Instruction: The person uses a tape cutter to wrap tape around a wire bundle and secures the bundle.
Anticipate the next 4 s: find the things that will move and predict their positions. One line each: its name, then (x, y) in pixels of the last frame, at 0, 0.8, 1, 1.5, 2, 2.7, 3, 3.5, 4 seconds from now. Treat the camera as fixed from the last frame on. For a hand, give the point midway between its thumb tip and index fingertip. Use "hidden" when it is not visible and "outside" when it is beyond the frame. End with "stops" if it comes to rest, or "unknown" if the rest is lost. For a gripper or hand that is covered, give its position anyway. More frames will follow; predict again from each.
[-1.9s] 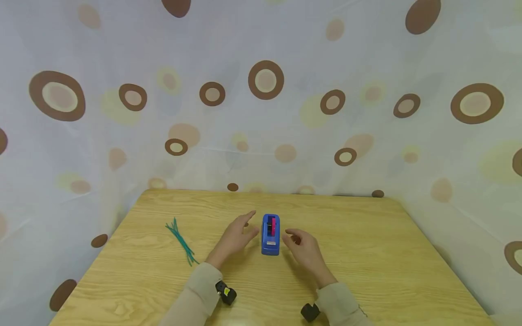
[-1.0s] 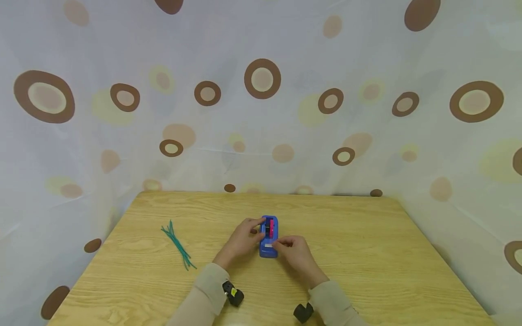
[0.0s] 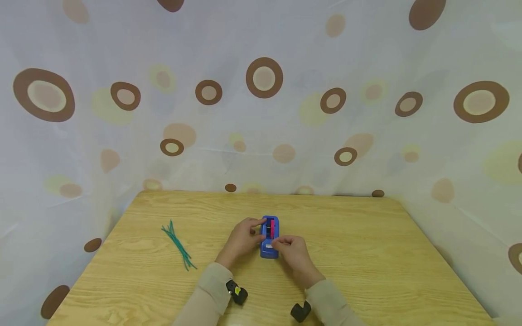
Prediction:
strip of clear tape: (272, 239) (272, 240) (272, 240) (272, 241) (272, 242) (273, 245) (273, 247) (273, 250) (273, 253)
right hand: (278, 240) (277, 240) (277, 240) (279, 242) (279, 245) (279, 249) (279, 250) (278, 256) (278, 260)

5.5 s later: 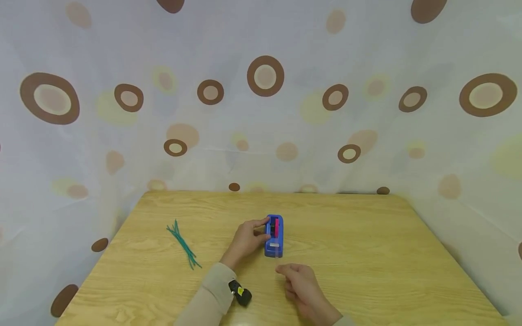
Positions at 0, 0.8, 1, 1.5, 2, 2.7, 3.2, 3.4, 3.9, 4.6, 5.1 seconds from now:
left hand: (276, 224) (271, 221) (269, 219) (261, 219) (251, 218) (243, 222) (229, 222) (225, 224) (212, 224) (199, 226) (196, 230)

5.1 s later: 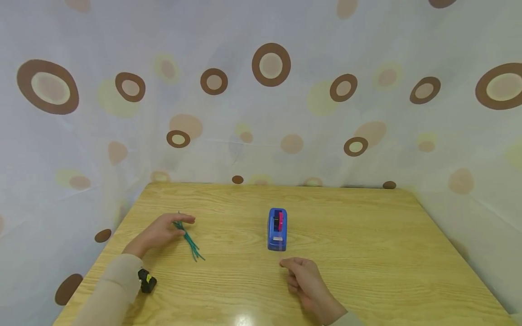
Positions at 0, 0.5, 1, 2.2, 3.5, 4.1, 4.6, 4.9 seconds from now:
green wire bundle: (188, 236) (186, 235) (186, 234) (188, 231) (184, 227) stops

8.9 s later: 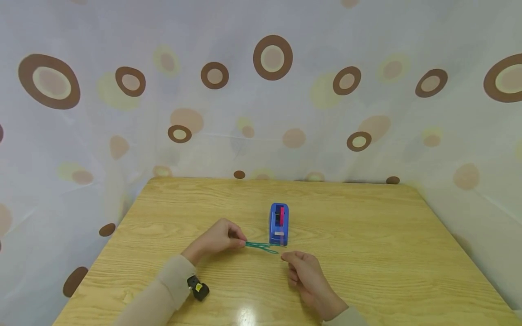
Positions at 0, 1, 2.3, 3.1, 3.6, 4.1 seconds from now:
green wire bundle: (248, 244) (259, 244) (273, 248) (281, 251) (283, 250) (284, 247)
left hand: (252, 241) (262, 240) (276, 246) (284, 248) stops

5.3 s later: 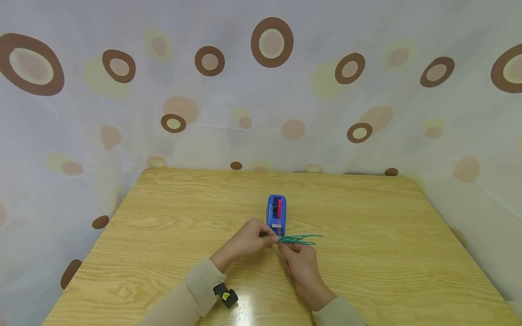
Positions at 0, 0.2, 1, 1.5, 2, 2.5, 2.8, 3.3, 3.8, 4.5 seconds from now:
right hand: (284, 240) (284, 240) (283, 242) (286, 246) (288, 245) (291, 236) (292, 230) (294, 219) (299, 208) (291, 222)

